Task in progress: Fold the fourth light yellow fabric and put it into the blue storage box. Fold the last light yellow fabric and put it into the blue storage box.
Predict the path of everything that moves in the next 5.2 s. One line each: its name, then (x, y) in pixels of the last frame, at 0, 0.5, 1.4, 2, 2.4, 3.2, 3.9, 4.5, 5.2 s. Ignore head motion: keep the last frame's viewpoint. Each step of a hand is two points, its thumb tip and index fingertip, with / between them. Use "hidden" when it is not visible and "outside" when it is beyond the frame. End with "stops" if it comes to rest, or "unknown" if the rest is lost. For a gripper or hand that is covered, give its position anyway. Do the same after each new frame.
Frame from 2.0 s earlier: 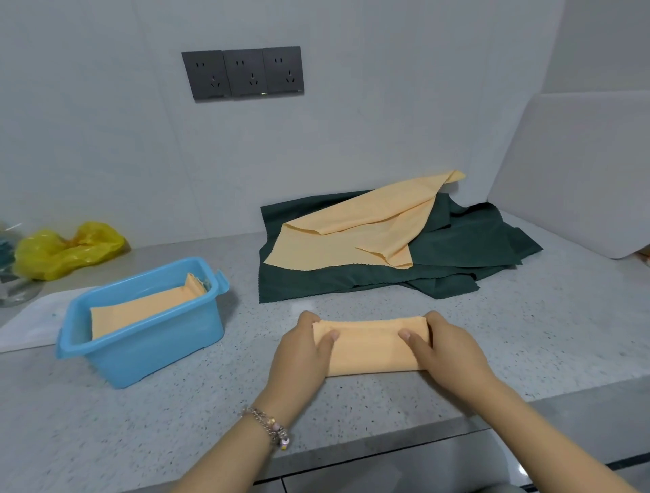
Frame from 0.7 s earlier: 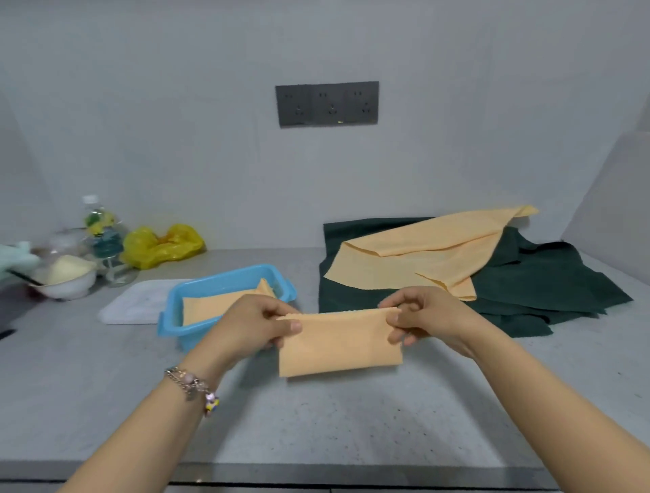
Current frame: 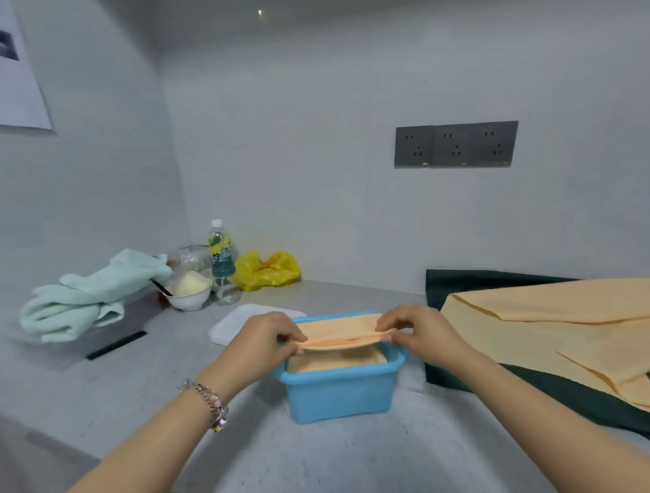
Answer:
light yellow fabric: (341, 332) (336, 348) (335, 362) (329, 348) stops
light yellow fabric: (564, 327) (564, 327) (564, 327) (564, 327) (564, 327) (555, 325) (571, 382) (608, 487) (567, 456)
left hand: (301, 349)/(306, 341) (304, 363)/(302, 364) (324, 368)/(331, 352) (340, 326)/(346, 323) (408, 331)/(416, 334) (507, 359)/(507, 345) (534, 419)/(528, 419) outside (509, 346)/(510, 351)
right hand: (382, 338)/(377, 333) (378, 343)/(370, 355) (348, 367)/(336, 352) (360, 332)/(350, 321) (431, 333)/(412, 328) (558, 367)/(546, 360) (629, 459)/(638, 471) outside (613, 378)/(602, 368)

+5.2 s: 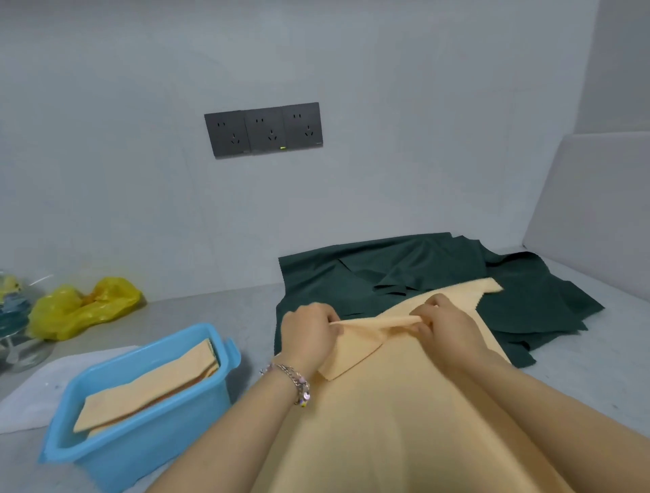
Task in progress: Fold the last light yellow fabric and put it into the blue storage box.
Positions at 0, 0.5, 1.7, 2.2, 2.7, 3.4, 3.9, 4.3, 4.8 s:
light yellow fabric: (401, 391) (385, 372) (375, 373) (381, 379) (399, 379) (405, 389) (409, 394) (420, 415) (402, 383)
left hand: (336, 317)/(337, 322) (341, 314)/(334, 304) (397, 377)/(389, 353) (421, 412)/(404, 397) (466, 442)/(446, 418) outside/(445, 486) outside (378, 457)/(358, 475) (355, 389)/(348, 385)
right hand: (414, 317)/(408, 311) (372, 310)/(360, 285) (424, 391)/(440, 371) (557, 371)/(564, 396) (611, 403)/(590, 384) outside outside (494, 443)/(509, 454) (454, 382)/(461, 389)

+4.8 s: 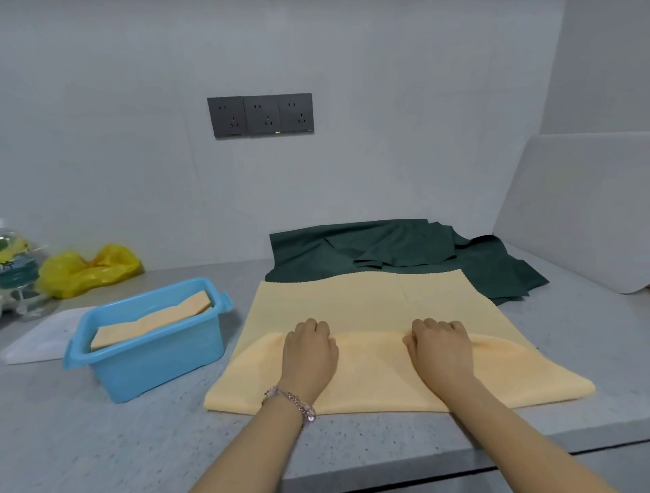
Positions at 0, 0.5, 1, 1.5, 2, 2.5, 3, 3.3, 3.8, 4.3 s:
left hand: (329, 332)/(324, 331) (323, 335)/(323, 331) (331, 331)/(343, 331) (338, 322)/(340, 324) (336, 324)/(339, 327) (337, 325)/(339, 327) (333, 322)/(335, 321) (338, 300)/(342, 293) (349, 285)/(337, 273) (361, 300)/(353, 296)
right hand: (411, 327)/(417, 336) (416, 337)/(423, 344) (412, 321)/(416, 330) (420, 321)/(426, 327) (458, 314)/(471, 316) (394, 319)/(390, 313) (373, 333)/(371, 320) (372, 333)/(370, 319) (373, 334)/(372, 318) (389, 314)/(401, 274)

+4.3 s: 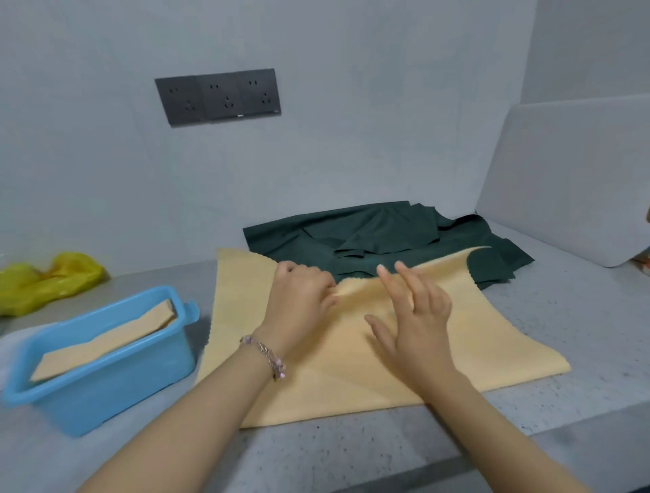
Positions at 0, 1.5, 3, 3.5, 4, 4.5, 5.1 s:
light yellow fabric: (355, 335) (362, 367) (374, 377) (369, 375) (410, 373) (410, 375) (405, 377)
left hand: (339, 299)/(330, 295) (323, 384)/(325, 392) (377, 365)/(360, 331) (339, 369)/(320, 332) (302, 369)/(300, 338) (265, 363)/(271, 343) (253, 335)/(243, 315)
right hand: (370, 313)/(380, 269) (405, 404)/(395, 391) (395, 341)/(385, 320) (413, 340)/(418, 314) (340, 360)/(337, 332) (333, 363)/(316, 337) (313, 417)/(311, 345)

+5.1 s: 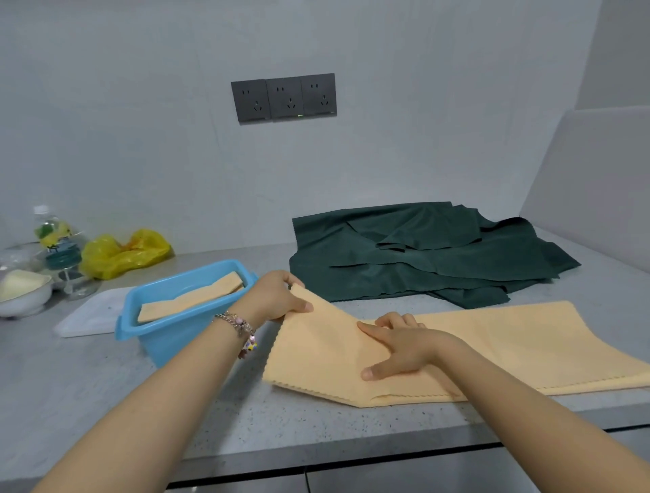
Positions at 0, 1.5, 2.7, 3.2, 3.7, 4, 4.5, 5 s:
light yellow fabric: (447, 353) (501, 352) (429, 352) (416, 343) (409, 339) (407, 338) (413, 342) (419, 368)
left hand: (312, 304)/(303, 287) (425, 339)/(425, 316) (393, 319)/(405, 320) (373, 316)/(371, 309) (360, 303)/(363, 308) (361, 307)/(364, 305) (359, 296)/(363, 315) (370, 315)/(371, 339)
right hand: (362, 378)/(358, 320) (482, 365)/(467, 359) (475, 324)/(458, 319) (458, 324)/(458, 316) (449, 311)/(447, 312) (450, 312)/(445, 304) (457, 314)/(447, 317) (438, 324)/(435, 317)

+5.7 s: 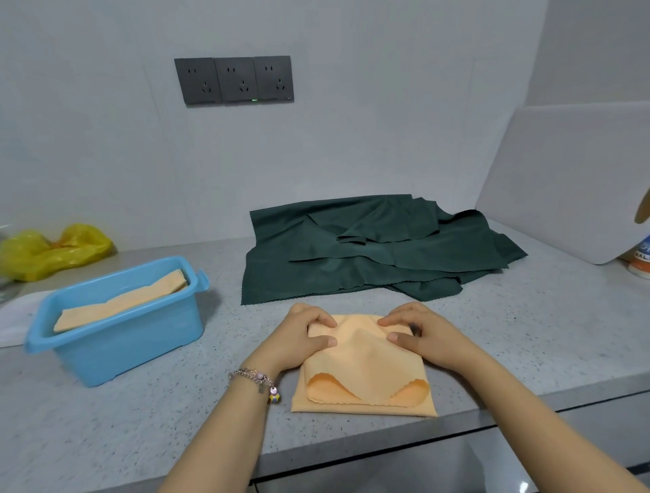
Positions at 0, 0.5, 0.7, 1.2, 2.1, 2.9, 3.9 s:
light yellow fabric: (364, 364) (367, 362) (363, 362) (358, 362) (360, 353) (361, 338) (349, 338)
left hand: (335, 339)/(337, 324) (362, 352)/(351, 315) (359, 353)/(348, 316) (359, 351)/(350, 318) (335, 376)/(349, 367) (314, 312)/(312, 319) (299, 310)/(296, 318)
right hand: (385, 335)/(376, 321) (385, 345)/(377, 320) (382, 338)/(373, 319) (384, 374)/(370, 340) (383, 398)/(394, 380) (393, 312)/(409, 323) (387, 304)/(397, 306)

